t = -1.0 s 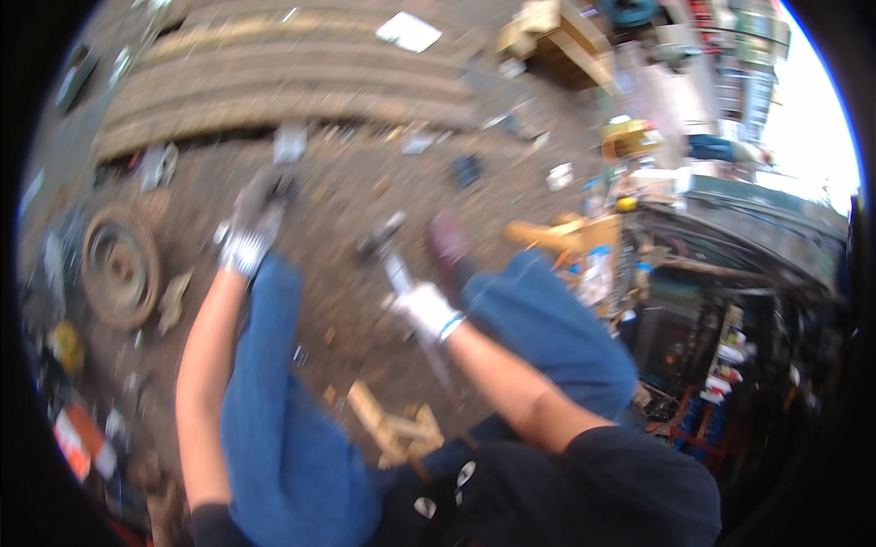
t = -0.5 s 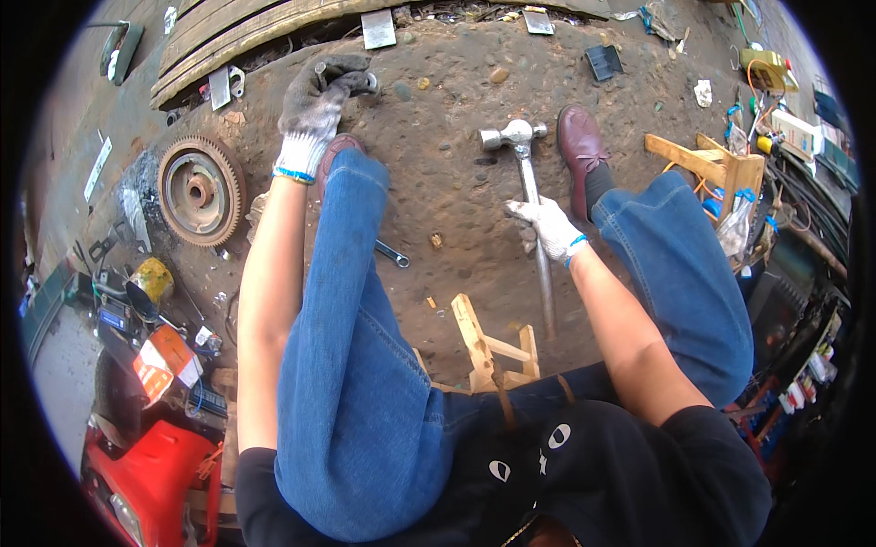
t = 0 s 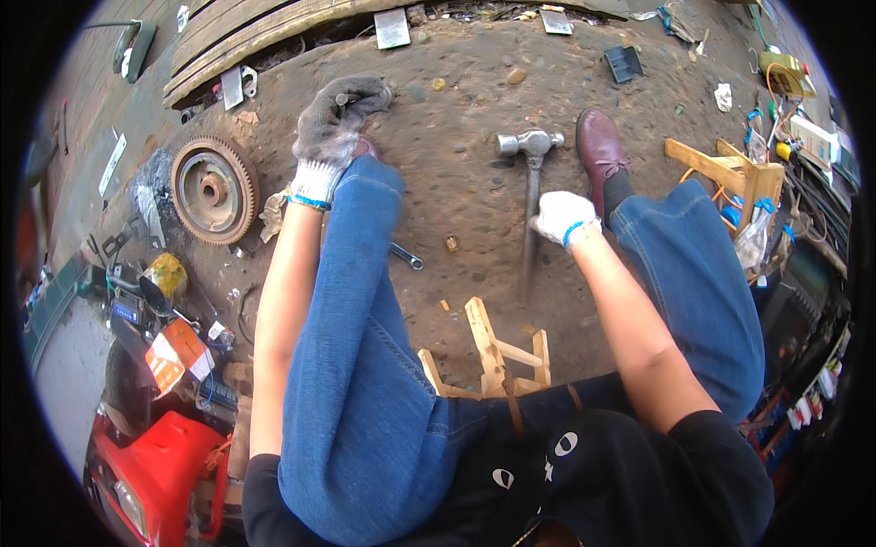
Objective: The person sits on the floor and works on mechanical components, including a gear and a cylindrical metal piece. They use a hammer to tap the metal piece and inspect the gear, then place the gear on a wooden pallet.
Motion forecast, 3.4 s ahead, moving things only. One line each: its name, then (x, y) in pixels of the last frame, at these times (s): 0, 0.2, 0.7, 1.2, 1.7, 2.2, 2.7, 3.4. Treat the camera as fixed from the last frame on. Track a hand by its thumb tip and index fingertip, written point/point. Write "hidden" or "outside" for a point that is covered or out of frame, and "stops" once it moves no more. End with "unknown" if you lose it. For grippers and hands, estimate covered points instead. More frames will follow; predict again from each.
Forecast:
ball-peen hammer: (532, 198) (509, 221) stops
long bolt with cylindrical metal sleeve: (350, 98) (351, 102) (344, 92) (311, 93) (362, 111) (392, 108) (400, 107) (410, 105)
steel socket: hidden hidden (399, 84) (415, 103) (415, 108) hidden hidden hidden
left hand: (365, 103)/(371, 84) (368, 105)/(369, 86) (351, 95)/(355, 74) (290, 114)/(298, 92) (375, 113)/(368, 90) (410, 121)/(409, 96) (422, 119)/(413, 83) (421, 111)/(418, 72)
right hand: (532, 220)/(545, 214) (441, 126)/(447, 97) (388, 108)/(389, 69) (408, 121)/(404, 89) (435, 130)/(439, 90) (439, 139)/(440, 95) (413, 100)/(412, 83) (421, 100)/(418, 83)

